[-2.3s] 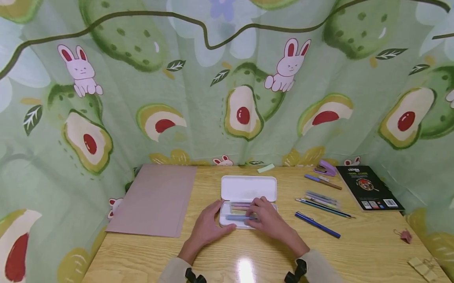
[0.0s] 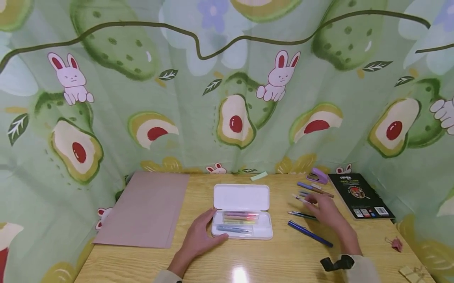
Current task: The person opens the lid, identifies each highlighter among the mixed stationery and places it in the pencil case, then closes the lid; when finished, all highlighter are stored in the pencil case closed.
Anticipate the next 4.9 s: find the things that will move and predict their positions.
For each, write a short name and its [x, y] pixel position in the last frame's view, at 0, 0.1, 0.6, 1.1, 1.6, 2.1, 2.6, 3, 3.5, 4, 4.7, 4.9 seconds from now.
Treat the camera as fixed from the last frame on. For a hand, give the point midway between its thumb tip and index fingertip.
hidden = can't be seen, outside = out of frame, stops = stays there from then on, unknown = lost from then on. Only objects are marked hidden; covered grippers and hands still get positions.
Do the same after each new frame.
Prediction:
pale yellow highlighter: [306, 201] [300, 201] [251, 220] [232, 229] [237, 233] stops
lavender highlighter: [314, 204] [314, 204] [314, 204] [314, 204] [314, 204] [314, 204] [314, 204] [314, 204] [315, 206] [300, 209] [232, 228] [233, 227]
right hand: [303, 202] [297, 201] [252, 218] [235, 228] [251, 219] [278, 209] [300, 199] [314, 200] [316, 204] [298, 208] [242, 228] [238, 227]

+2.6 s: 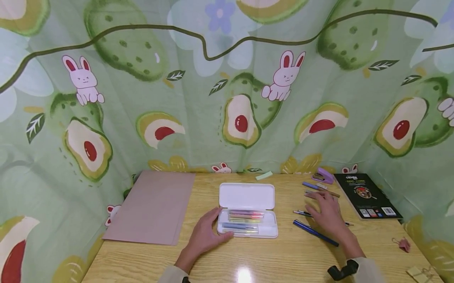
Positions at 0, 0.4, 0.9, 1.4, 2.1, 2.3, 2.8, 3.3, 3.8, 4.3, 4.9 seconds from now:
lavender highlighter: [320, 199] [320, 199] [320, 204] [305, 207] [238, 226] stops
right hand: [306, 198] [319, 199] [321, 204] [303, 208] [247, 226] [244, 226] [271, 206] [261, 226] [289, 200] [317, 193] [317, 198]

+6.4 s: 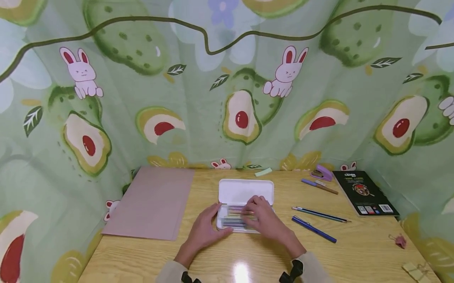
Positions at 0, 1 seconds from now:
white plastic pencil case: [246, 208] [247, 217]
right hand: [244, 212] [267, 202]

